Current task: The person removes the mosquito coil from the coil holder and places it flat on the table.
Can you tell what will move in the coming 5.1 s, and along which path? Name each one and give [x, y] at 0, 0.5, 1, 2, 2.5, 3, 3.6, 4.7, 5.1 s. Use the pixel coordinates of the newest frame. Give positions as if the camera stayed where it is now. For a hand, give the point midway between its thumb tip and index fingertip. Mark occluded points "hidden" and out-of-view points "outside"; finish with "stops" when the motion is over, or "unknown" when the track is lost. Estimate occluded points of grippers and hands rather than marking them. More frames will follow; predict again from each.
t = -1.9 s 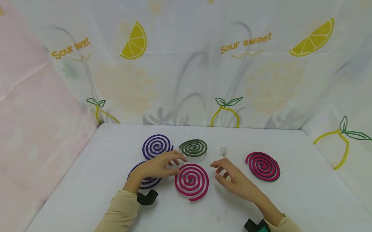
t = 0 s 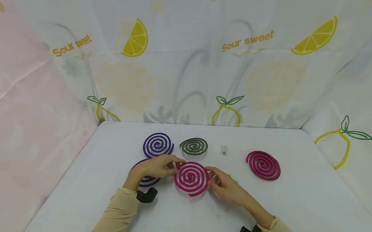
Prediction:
pink spiral mosquito coil: [191, 178] [192, 178] [193, 176] [200, 168] [203, 166] [206, 165] [213, 161] [223, 157] [229, 156]
left hand: [179, 170] [179, 169] [180, 167] [186, 159] [188, 159] [190, 157] [197, 154] [206, 151] [211, 149]
right hand: [202, 177] [201, 177] [203, 174] [211, 165] [215, 162] [219, 158] [226, 154] [237, 151] [240, 150]

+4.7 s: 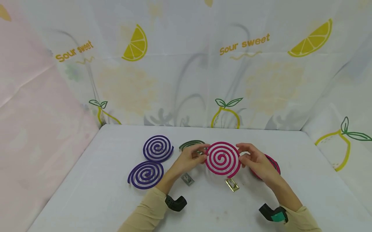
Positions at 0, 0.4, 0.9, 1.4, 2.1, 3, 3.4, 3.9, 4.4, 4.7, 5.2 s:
pink spiral mosquito coil: [222, 159] [227, 158] [232, 158] [236, 157] [242, 156] [249, 156] [252, 157] [254, 158] [257, 160] [258, 161] [260, 163]
left hand: [205, 152] [210, 150] [214, 151] [219, 151] [225, 151] [233, 154] [236, 155] [238, 156] [241, 158] [242, 159] [244, 161]
right hand: [235, 152] [238, 152] [242, 152] [247, 150] [253, 149] [261, 149] [264, 149] [265, 150] [267, 151] [267, 152] [268, 155]

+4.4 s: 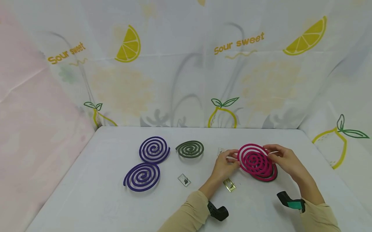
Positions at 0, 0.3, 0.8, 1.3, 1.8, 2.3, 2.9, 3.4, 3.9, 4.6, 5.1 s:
pink spiral mosquito coil: [254, 159] [255, 161] [256, 162] [258, 164] [259, 165] stops
left hand: [237, 158] [239, 159] [240, 161] stops
right hand: [263, 150] [264, 152] [265, 154] [266, 157] [267, 159] [267, 160] [267, 160] [267, 160] [267, 160] [266, 160] [266, 157]

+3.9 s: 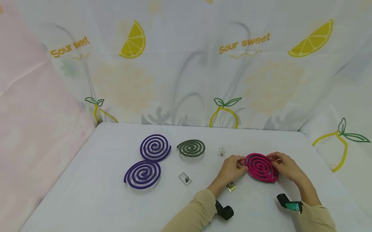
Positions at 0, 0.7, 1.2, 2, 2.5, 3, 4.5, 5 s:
left hand: [244, 165] [244, 164] [243, 164] [241, 161] [236, 157] [231, 152] [208, 140] [197, 136]
right hand: [267, 161] [267, 161] [267, 158] [264, 154] [260, 153] [253, 152] [229, 149] [223, 147]

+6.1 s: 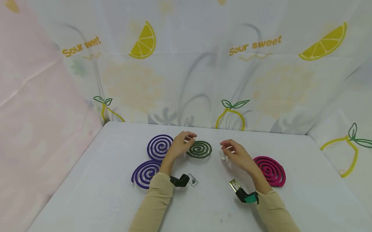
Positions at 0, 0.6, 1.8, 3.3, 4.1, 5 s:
green spiral mosquito coil: [199, 150] [199, 150] [200, 149] [200, 147] [204, 145] [209, 145]
right hand: [219, 148] [212, 148] [209, 149] [208, 149] [211, 145] [218, 144]

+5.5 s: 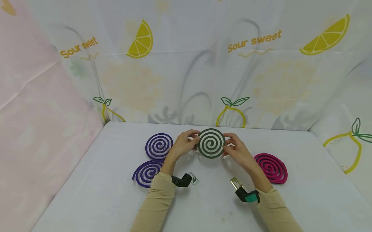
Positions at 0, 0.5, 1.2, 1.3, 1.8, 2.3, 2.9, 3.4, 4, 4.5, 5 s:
green spiral mosquito coil: [211, 143] [214, 143] [218, 145] [218, 145] [222, 146] [224, 148] [227, 150] [231, 152] [235, 153] [238, 155] [242, 156]
left hand: [197, 136] [200, 137] [202, 139] [203, 139] [206, 140] [209, 142] [212, 144] [217, 146] [220, 148] [223, 150] [227, 152]
right hand: [220, 142] [223, 142] [227, 143] [228, 143] [231, 143] [234, 145] [237, 145] [241, 147] [244, 149] [247, 150] [251, 150]

